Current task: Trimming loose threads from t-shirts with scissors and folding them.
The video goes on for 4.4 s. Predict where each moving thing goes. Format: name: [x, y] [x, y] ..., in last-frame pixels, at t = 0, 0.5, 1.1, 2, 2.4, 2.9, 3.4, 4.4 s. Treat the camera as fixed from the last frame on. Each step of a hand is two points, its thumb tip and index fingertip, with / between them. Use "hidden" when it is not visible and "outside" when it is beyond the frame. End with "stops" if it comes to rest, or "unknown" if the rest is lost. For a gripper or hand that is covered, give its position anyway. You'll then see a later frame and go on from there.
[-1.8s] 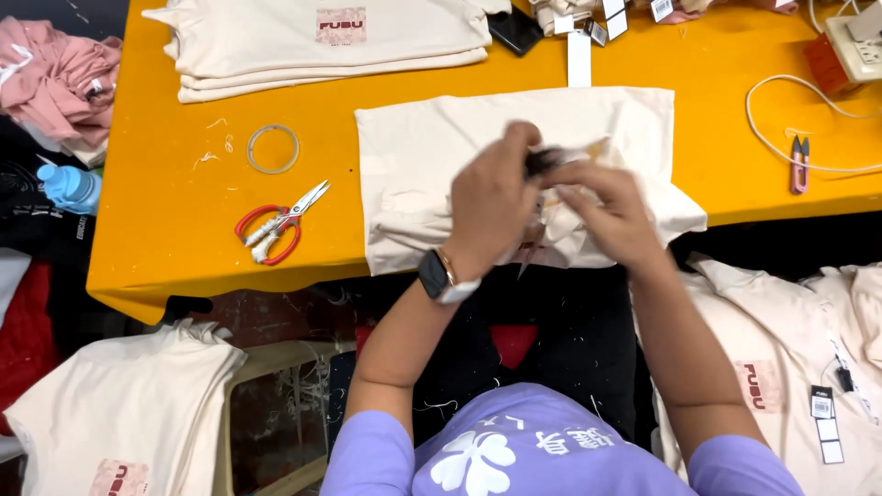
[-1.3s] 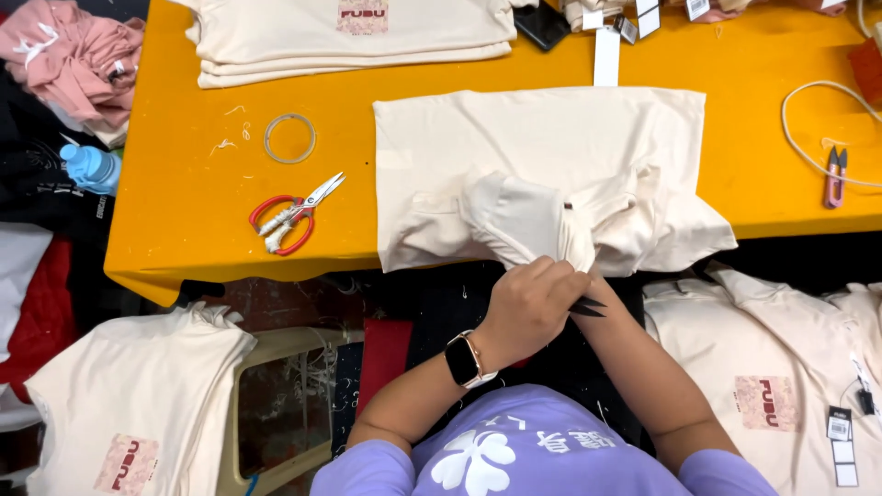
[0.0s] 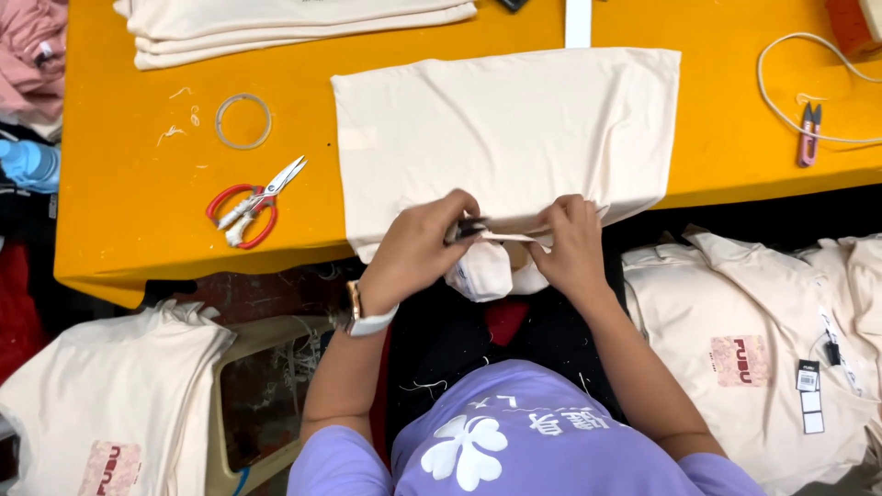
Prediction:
cream FUBU t-shirt: [507, 165] [509, 172] [489, 156] [502, 141] [517, 139] [514, 138] [515, 144] [506, 143]
black thread snips: [469, 226] [441, 270] outside [238, 4] outside [298, 112] stops
left hand: [467, 244]/[472, 212] [402, 265]/[429, 253] [309, 6]/outside [260, 42]/[268, 1] [371, 22]/[348, 8] [477, 74]/[492, 57] [643, 166]/[610, 96] [489, 125]/[465, 78]
right hand: [529, 246]/[543, 225] [648, 259]/[667, 259] [735, 205]/[729, 204] [595, 229]/[594, 216] [797, 169]/[794, 172] [689, 152]/[699, 159] [732, 126]/[767, 116] [581, 150]/[574, 121]

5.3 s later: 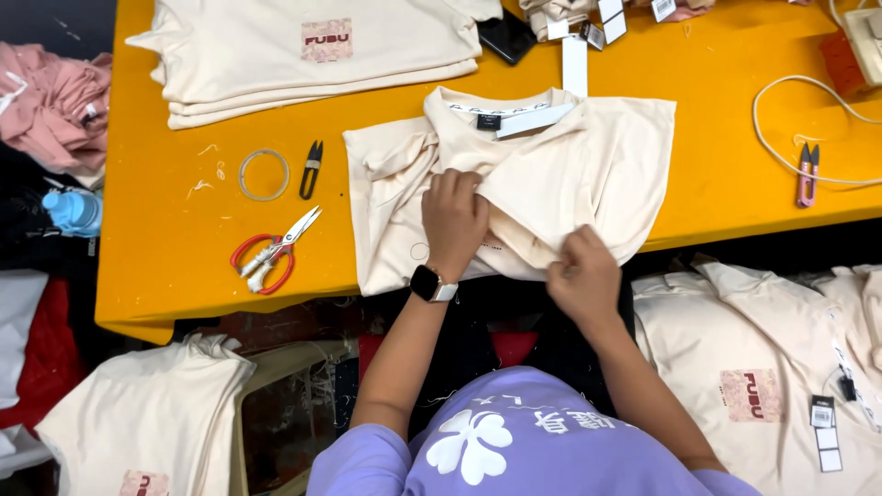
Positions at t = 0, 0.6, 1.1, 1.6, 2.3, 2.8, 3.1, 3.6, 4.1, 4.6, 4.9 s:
red-handled scissors: [277, 251] [277, 251] [277, 251] [277, 251] [277, 251] [277, 251] [277, 251] [265, 236] [472, 257] [496, 257] [499, 257]
left hand: [477, 202]/[482, 188] [478, 224]/[471, 217] [463, 220]/[469, 195] [452, 222]/[466, 186] [474, 245]/[499, 217] [455, 223]/[478, 218] [329, 246]/[331, 217] [265, 269]/[252, 255] [469, 294]/[471, 251] [492, 293]/[496, 250] [494, 295]/[501, 254]
right hand: [557, 264]/[566, 261] [596, 250]/[584, 237] [658, 235]/[645, 222] [671, 238]/[654, 219] [693, 232]/[665, 267] [675, 238]/[651, 240] [638, 218]/[685, 151] [547, 232]/[574, 180] [558, 230]/[576, 207] [549, 241]/[576, 201] [546, 246]/[574, 201]

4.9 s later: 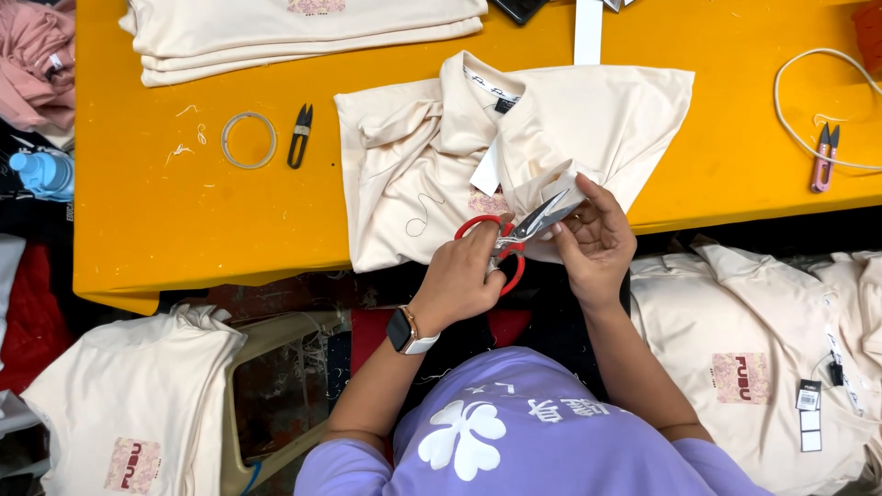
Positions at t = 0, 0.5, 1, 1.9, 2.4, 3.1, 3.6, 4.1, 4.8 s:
red-handled scissors: [506, 241] [509, 243] [481, 226] [531, 211] [524, 214] [498, 211] [476, 240] [473, 229] [470, 238]
left hand: [494, 275]/[502, 233] [492, 277]/[501, 244] [489, 255]/[490, 225] [524, 222]/[527, 197] [521, 226]/[522, 204] [499, 229]/[504, 199] [459, 259]/[470, 233] [480, 247]/[476, 224] [498, 251]/[482, 236]
right hand: [551, 225]/[584, 179] [550, 223]/[581, 176] [550, 224]/[580, 177] [542, 231]/[573, 178] [535, 233]/[563, 179] [535, 231]/[564, 176] [544, 232]/[573, 171] [540, 233]/[580, 170] [636, 196]/[654, 133]

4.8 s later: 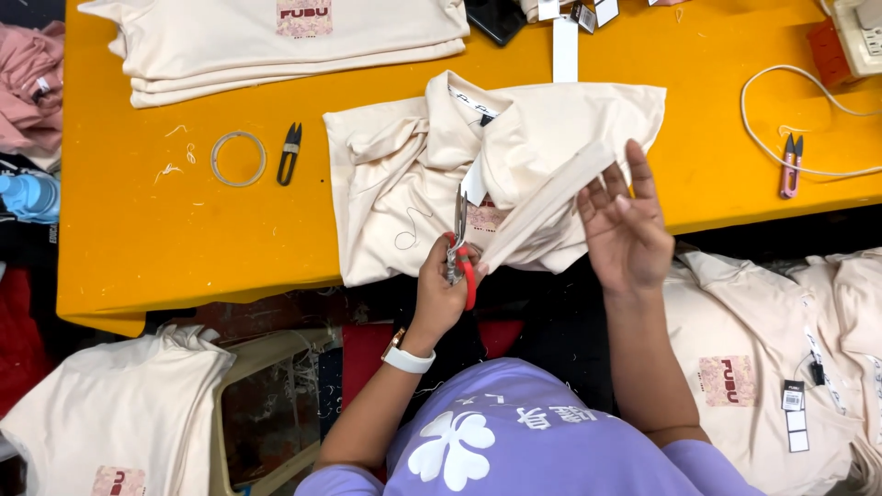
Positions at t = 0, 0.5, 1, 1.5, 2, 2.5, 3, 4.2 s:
red-handled scissors: [459, 251] [490, 219] [484, 229] [482, 233] [505, 157] [548, 144] [507, 244] [515, 273]
left hand: [486, 263]/[471, 248] [527, 239]/[499, 211] [515, 245]/[496, 230] [507, 242]/[491, 228] [531, 178]/[522, 167] [573, 173]/[565, 153] [529, 268]/[511, 231] [505, 302]/[507, 281]
right hand: [616, 207]/[630, 148] [532, 244]/[594, 167] [653, 200]/[687, 138] [521, 237]/[536, 216] [562, 268]/[574, 231] [550, 261]/[571, 234] [548, 245]/[578, 194] [556, 241]/[589, 197]

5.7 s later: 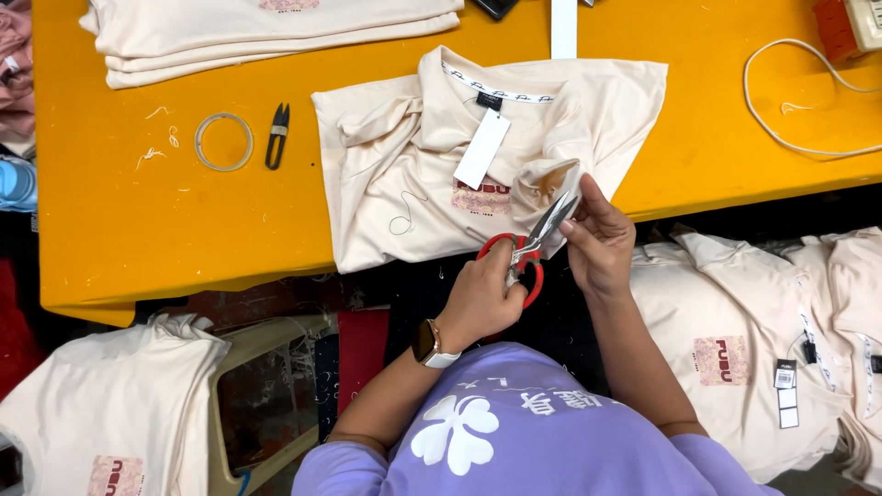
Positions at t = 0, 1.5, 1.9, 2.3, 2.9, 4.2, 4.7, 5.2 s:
red-handled scissors: [524, 254] [501, 252] [512, 262] [522, 254] [504, 255] [504, 205] [514, 252] [510, 263]
left hand: [514, 283]/[514, 264] [493, 286]/[497, 266] [501, 290]/[502, 274] [511, 287]/[516, 259] [499, 287]/[501, 267] [507, 228]/[512, 192] [507, 281]/[504, 257] [501, 289]/[501, 275]
right hand: [561, 226]/[589, 179] [574, 223]/[606, 165] [572, 224]/[611, 167] [563, 227]/[605, 177] [586, 213]/[607, 152] [560, 257]/[550, 236] [585, 217]/[608, 165] [560, 225]/[600, 167]

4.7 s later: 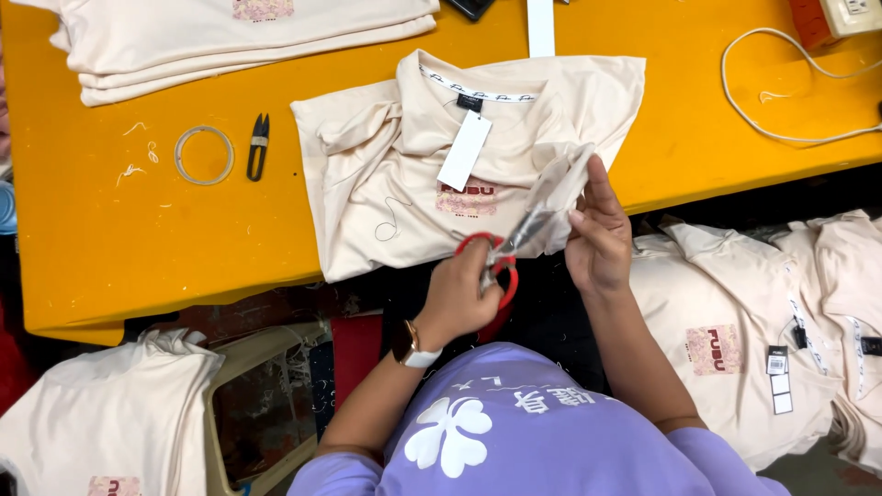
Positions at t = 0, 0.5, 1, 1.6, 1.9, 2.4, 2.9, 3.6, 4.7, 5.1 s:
cream FUBU t-shirt: [464, 161] [465, 159] [464, 160] [465, 158] [464, 158] [464, 159] [463, 158] [465, 157] [480, 164] [486, 158]
red-handled scissors: [502, 254] [499, 264] [510, 252] [508, 256] [512, 250] [516, 245] [516, 250] [521, 244] [276, 211] [244, 239]
left hand: [496, 283]/[492, 259] [490, 291]/[489, 277] [501, 284]/[501, 265] [500, 285]/[500, 267] [504, 282]/[505, 263] [508, 279]/[506, 257] [506, 281]/[510, 263] [515, 276]/[520, 256] [284, 208]/[273, 195] [330, 153]/[307, 140]
right hand: [571, 216]/[592, 162] [546, 225]/[583, 165] [546, 227]/[579, 171] [549, 221]/[581, 174] [550, 224]/[580, 175] [546, 226]/[577, 177] [556, 212]/[580, 176] [553, 216]/[581, 176] [570, 215]/[552, 190] [717, 68]/[723, 44]

